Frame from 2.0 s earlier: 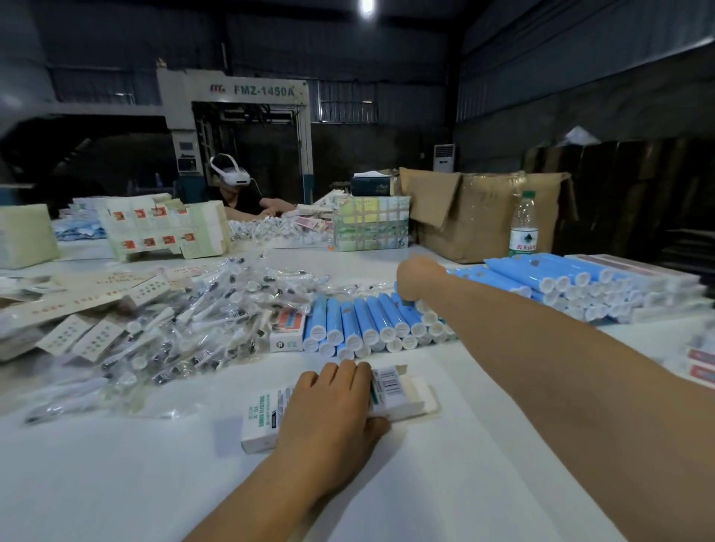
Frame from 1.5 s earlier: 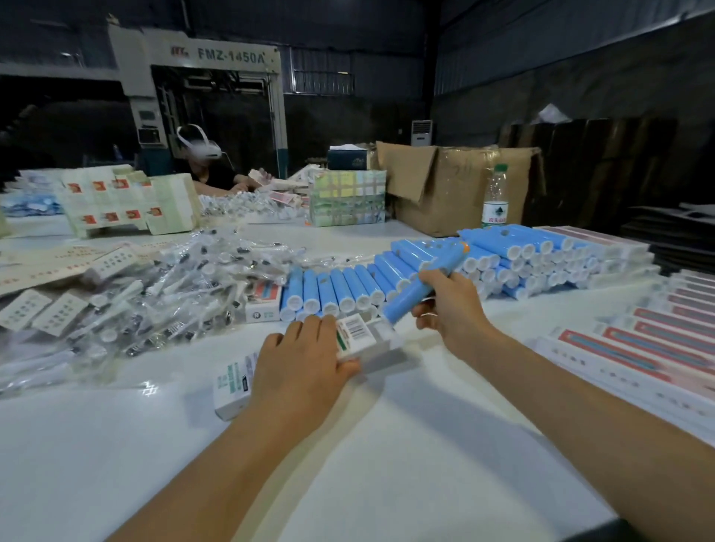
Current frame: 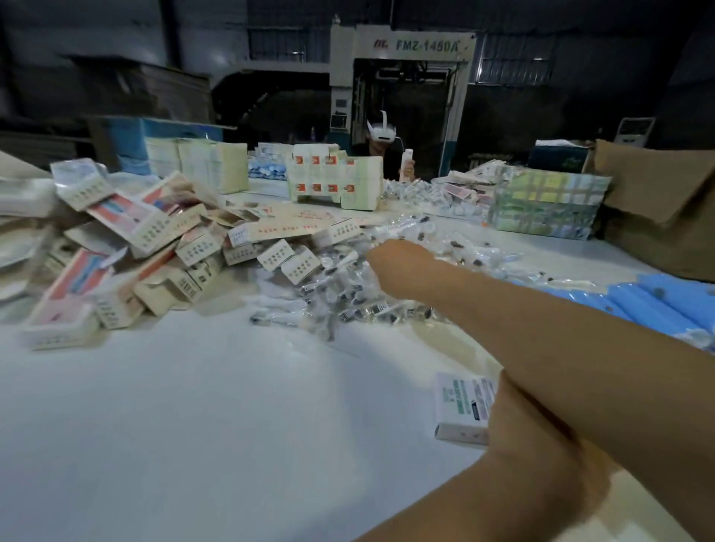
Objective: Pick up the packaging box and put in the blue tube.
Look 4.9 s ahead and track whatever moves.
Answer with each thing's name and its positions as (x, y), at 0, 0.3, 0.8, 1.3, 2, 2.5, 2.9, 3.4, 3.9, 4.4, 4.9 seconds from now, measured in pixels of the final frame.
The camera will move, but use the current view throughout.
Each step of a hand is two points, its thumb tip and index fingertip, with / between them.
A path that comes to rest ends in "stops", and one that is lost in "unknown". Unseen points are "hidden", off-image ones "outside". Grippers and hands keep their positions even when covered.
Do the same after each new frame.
white printed packaging box: (549, 422) (551, 419) (555, 415) (604, 439) (560, 407) (566, 420) (581, 430) (591, 421) (608, 435) (606, 427) (597, 422)
plastic-wrapped toothbrush head: hidden hidden outside (685, 396) hidden hidden hidden hidden hidden hidden hidden

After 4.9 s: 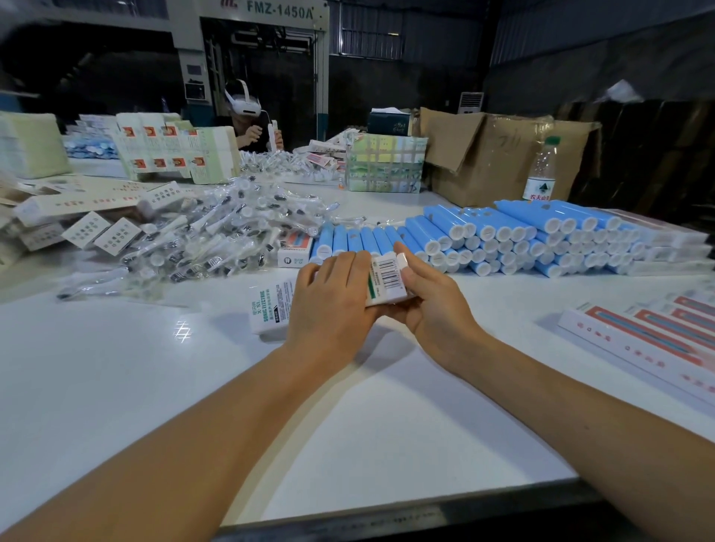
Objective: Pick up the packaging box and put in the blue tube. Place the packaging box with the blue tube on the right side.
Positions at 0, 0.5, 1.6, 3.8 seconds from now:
white printed packaging box: (330, 293) (332, 294) (319, 302) (638, 336)
left hand: (380, 309)/(355, 264) (393, 302)/(359, 267) (373, 315)/(349, 264) (375, 310)/(363, 340)
right hand: (398, 269)/(390, 242) (403, 270)/(394, 245) (394, 276)/(385, 279) (523, 301)/(519, 309)

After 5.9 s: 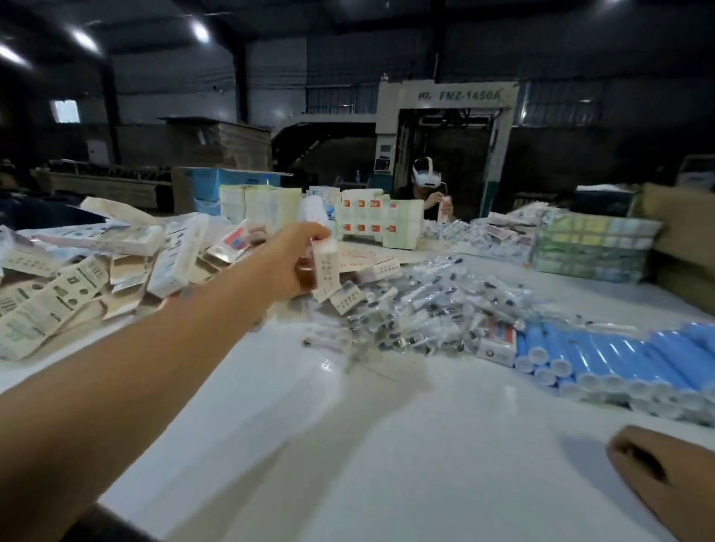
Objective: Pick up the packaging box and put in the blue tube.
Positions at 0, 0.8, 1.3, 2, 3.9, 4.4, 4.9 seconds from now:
white printed packaging box: hidden (582, 457) (566, 436) (519, 447) (546, 442) hidden hidden

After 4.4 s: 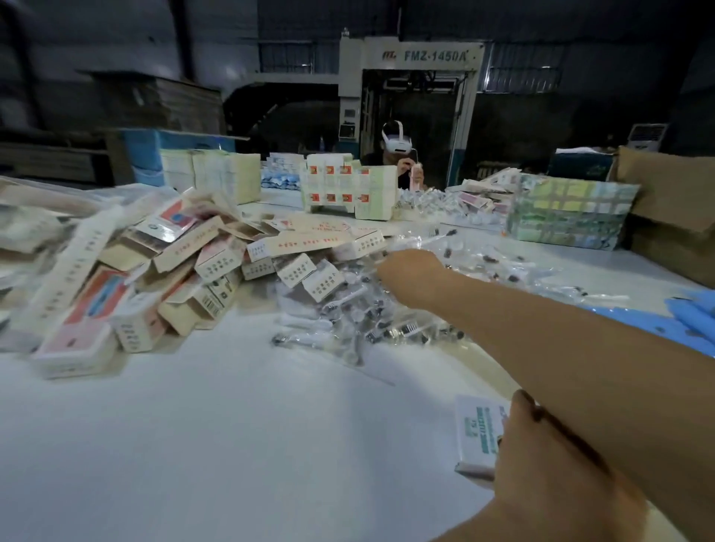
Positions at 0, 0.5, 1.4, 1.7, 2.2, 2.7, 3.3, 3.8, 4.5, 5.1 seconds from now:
white printed packaging box: hidden hidden (635, 454) (624, 446) (608, 421) (584, 428) (596, 444) (599, 429) (604, 435) (607, 435)

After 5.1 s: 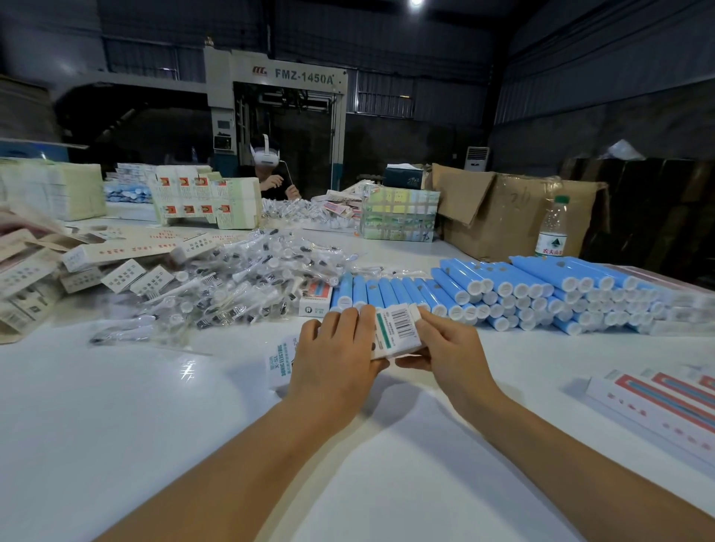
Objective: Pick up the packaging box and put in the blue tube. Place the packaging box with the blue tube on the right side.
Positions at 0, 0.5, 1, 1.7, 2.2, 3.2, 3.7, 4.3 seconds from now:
white printed packaging box: (344, 349) (341, 352) (367, 285) (539, 355) (672, 416) hidden hidden hidden
left hand: (388, 348)/(368, 293) (384, 369)/(357, 309) (378, 289)/(369, 280) (354, 317)/(360, 328) (364, 331)/(372, 336) unknown
right hand: (415, 318)/(399, 306) (413, 322)/(411, 336) (398, 309)/(408, 278) (557, 374)/(545, 328) (652, 407)/(655, 380) unknown

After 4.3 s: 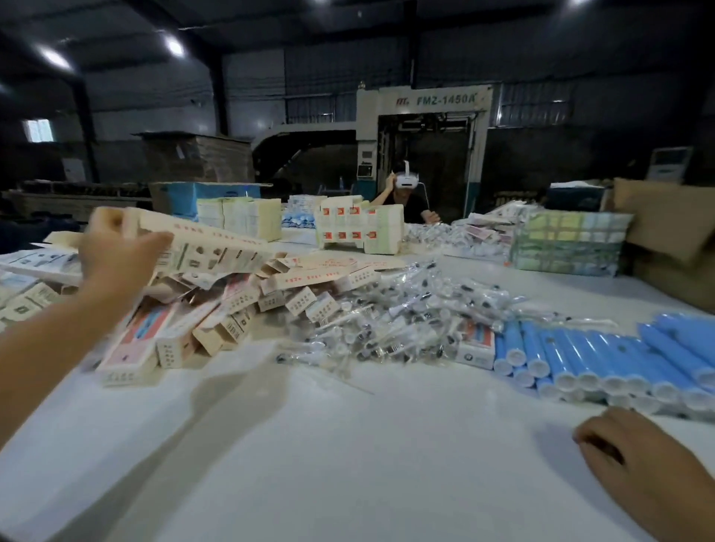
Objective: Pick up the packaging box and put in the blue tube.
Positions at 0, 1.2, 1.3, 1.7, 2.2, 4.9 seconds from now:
white printed packaging box: hidden (521, 427) (521, 430) (521, 454) (527, 456) hidden

